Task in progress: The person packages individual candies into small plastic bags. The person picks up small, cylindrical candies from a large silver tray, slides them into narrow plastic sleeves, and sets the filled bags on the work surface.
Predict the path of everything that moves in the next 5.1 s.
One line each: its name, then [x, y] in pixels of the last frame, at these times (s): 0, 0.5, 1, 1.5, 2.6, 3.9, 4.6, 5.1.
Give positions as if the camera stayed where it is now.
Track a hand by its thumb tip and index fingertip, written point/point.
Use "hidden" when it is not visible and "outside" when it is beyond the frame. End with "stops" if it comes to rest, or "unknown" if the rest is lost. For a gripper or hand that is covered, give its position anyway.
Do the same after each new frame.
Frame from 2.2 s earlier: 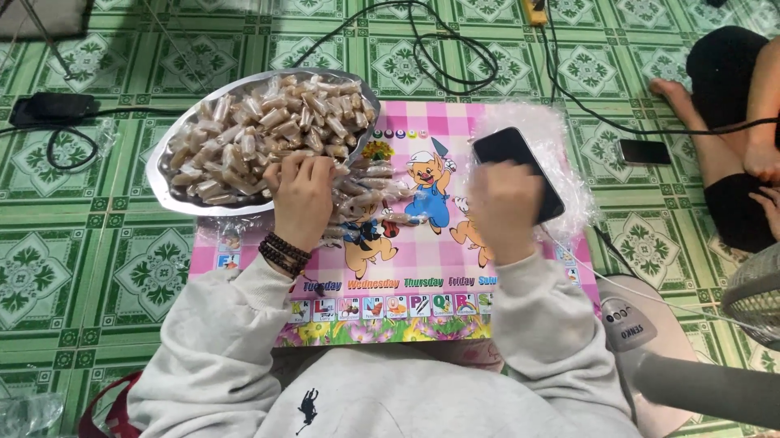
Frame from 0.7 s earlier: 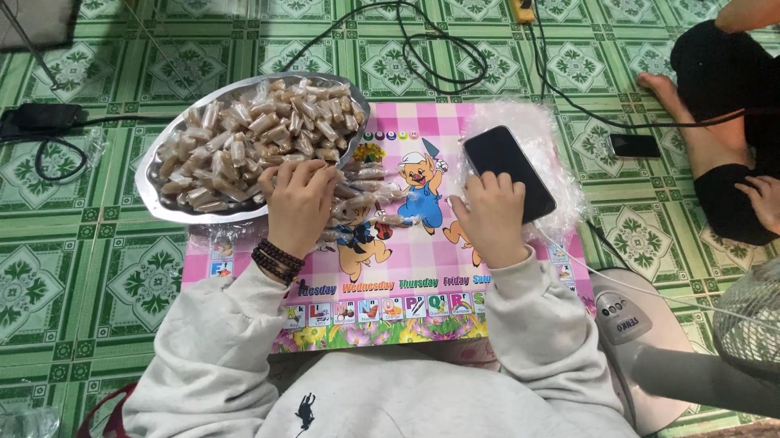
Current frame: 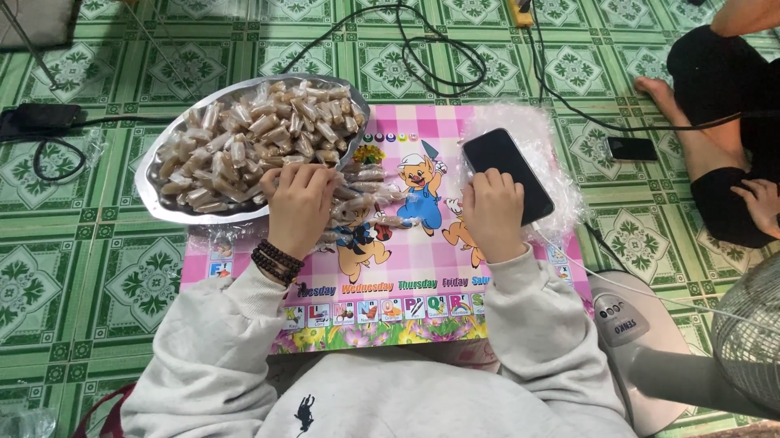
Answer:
black smartphone: [509, 176] [509, 176] [509, 176] [507, 176] [490, 188] stops
clear plastic candy wrapper: hidden hidden [469, 163] [456, 177] [425, 190] [401, 234] [405, 229] [400, 224]
left hand: [336, 178]/[333, 173] [335, 179]/[333, 173] [337, 177]/[334, 172] [335, 179]/[333, 172] [339, 174]/[339, 168] [410, 267]/[399, 237] [393, 240]/[402, 227] [395, 246]/[397, 234]
right hand: [468, 186]/[472, 185] [470, 174]/[473, 178] [477, 164]/[481, 177] [437, 196]/[451, 179] [454, 183]/[459, 180] [414, 250]/[408, 235] [413, 240]/[408, 236] [413, 234]/[403, 226]

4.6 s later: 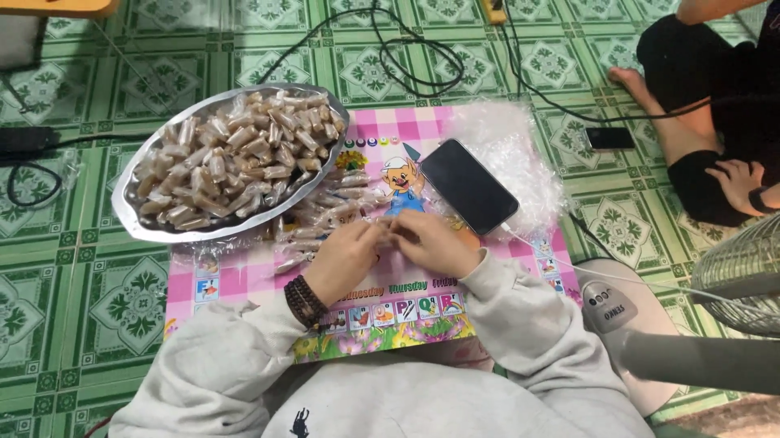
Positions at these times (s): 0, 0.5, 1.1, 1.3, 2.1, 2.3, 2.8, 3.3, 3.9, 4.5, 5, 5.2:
brown cylindrical candy: [388, 227] [381, 223] [385, 236] [388, 233] [380, 229] [383, 232] [379, 244] [380, 244] [381, 244] [381, 236] stops
clear plastic candy wrapper: [388, 231] [382, 227] [386, 240] [390, 237] [383, 239] [384, 241] [380, 247] [380, 247] [381, 247] [382, 241] stops
left hand: [376, 243]/[384, 230] [379, 249]/[380, 237] [388, 254]/[380, 257] [387, 257]/[385, 248] [379, 249]/[380, 242] [381, 261]/[383, 245] [363, 234]/[363, 215] [358, 223]/[351, 210] [366, 240]/[349, 240] [379, 251]/[375, 245] [366, 245]/[379, 235] [370, 247]/[378, 243]
right hand: [395, 241]/[390, 238] [396, 236]/[385, 228] [408, 264]/[405, 266] [409, 257]/[406, 259] [403, 258]/[383, 234] [392, 254]/[387, 240] [392, 253]/[395, 247] [389, 254]/[391, 250] [390, 253]/[390, 250] [391, 249]/[386, 245] [397, 243]/[388, 245] [395, 243]/[389, 241]

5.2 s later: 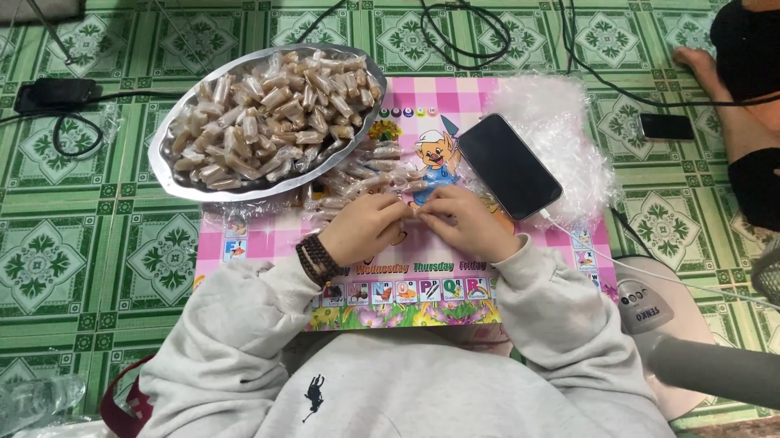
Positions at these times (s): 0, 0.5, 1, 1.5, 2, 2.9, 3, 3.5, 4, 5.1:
left hand: [399, 223]/[408, 218] [403, 227]/[410, 215] [403, 231]/[412, 210] [407, 217]/[404, 213] [406, 220]/[403, 206] [404, 212]/[398, 209] [400, 212]/[399, 210] [408, 234]/[412, 215] [400, 229]/[402, 224] [404, 214]/[404, 196]
right hand: [425, 220]/[419, 217] [430, 214]/[422, 195] [419, 224]/[418, 216] [422, 217]/[418, 211] [418, 221]/[418, 218] [416, 214]/[412, 205] [413, 212]/[413, 207] [428, 211]/[426, 227] [427, 221]/[409, 205] [423, 209]/[413, 216]

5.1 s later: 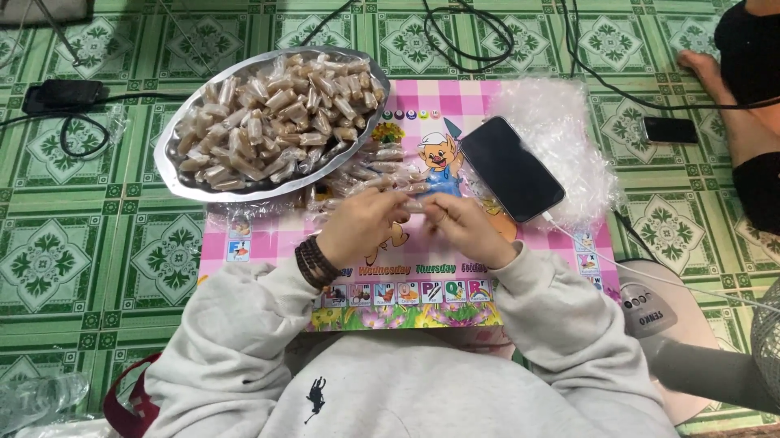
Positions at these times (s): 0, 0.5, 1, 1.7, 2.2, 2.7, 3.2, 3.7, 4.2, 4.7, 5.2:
black smartphone: [512, 169] [512, 169] [512, 169] [512, 169] [512, 169] [512, 169] [494, 175] stops
brown cylindrical candy: [414, 206] [411, 212] [414, 213] [412, 189] [412, 189] [412, 189] [412, 189] hidden hidden hidden hidden
clear plastic candy wrapper: [414, 206] [411, 212] [414, 213] [412, 189] [412, 189] [412, 189] [412, 189] hidden hidden hidden hidden
clear plastic candy wrapper: hidden hidden hidden hidden hidden [470, 179] [460, 166] [445, 185] [431, 200] [417, 218] [405, 218]
left hand: [407, 213]/[407, 195] [404, 216]/[407, 208] [408, 222]/[410, 201] [399, 195]/[402, 179] [392, 194]/[391, 169] [390, 190]/[388, 182] [390, 196]/[393, 181] [415, 222]/[440, 203] [423, 227]/[432, 208] [420, 246]/[413, 232] [294, 146]/[285, 147]
right hand: [426, 209]/[415, 216] [427, 209]/[408, 213] [428, 207]/[411, 200] [433, 200]/[431, 201] [449, 189]/[459, 177] [465, 188]/[473, 177] [462, 182]/[465, 181] [465, 194]/[453, 181] [466, 192]/[483, 158] [423, 228]/[415, 208] [410, 239]/[401, 222]

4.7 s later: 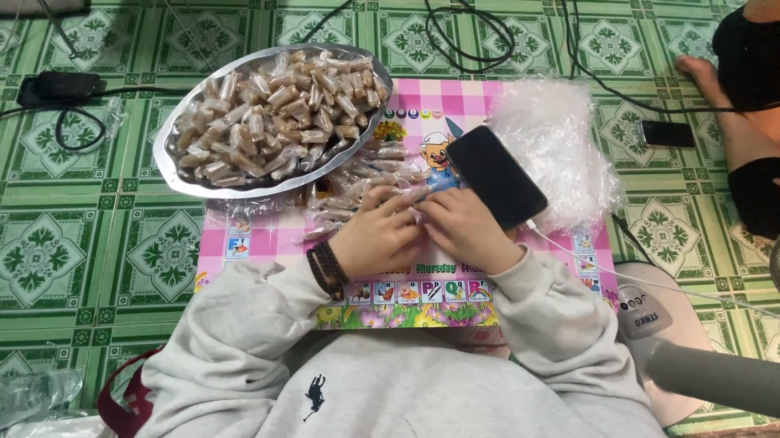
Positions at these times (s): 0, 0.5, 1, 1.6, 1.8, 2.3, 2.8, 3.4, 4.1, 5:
left hand: [422, 244]/[415, 230] [297, 142]/[287, 142] [427, 242]/[420, 229] [404, 239]/[414, 215] [404, 244]/[407, 214] [402, 221]/[403, 204] [408, 229]/[417, 211] [399, 210]/[414, 197] [407, 218]/[422, 199] [405, 220]/[407, 198]
right hand: [425, 227]/[417, 207] [412, 237]/[403, 220] [416, 258]/[408, 209] [428, 233]/[423, 223] [429, 235]/[426, 224] [427, 225]/[422, 214] [438, 213]/[428, 207] [427, 216]/[420, 203] [435, 207]/[421, 203] [431, 208]/[414, 213]

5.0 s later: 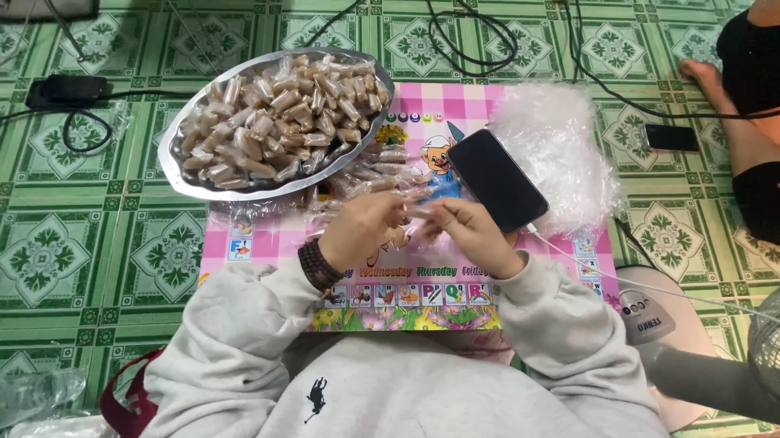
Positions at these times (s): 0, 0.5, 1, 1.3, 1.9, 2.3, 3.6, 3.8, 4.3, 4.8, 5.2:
left hand: [408, 221]/[410, 199] [404, 222]/[421, 185] [367, 179]/[368, 166] [333, 156]/[339, 130] [313, 87]/[323, 73] [419, 226]/[421, 217] [409, 238]/[411, 226] [408, 230]/[412, 222] [407, 225]/[414, 217] [408, 234]/[409, 222] [410, 225]/[410, 218]
right hand: [434, 209]/[416, 214] [437, 209]/[433, 238] [418, 232]/[416, 221] [411, 249]/[408, 230] [428, 244]/[412, 227] [420, 253]/[414, 228] [422, 242]/[436, 234] [426, 235]/[434, 235] [431, 233]/[422, 220] [427, 229]/[421, 204] [425, 233]/[420, 223]

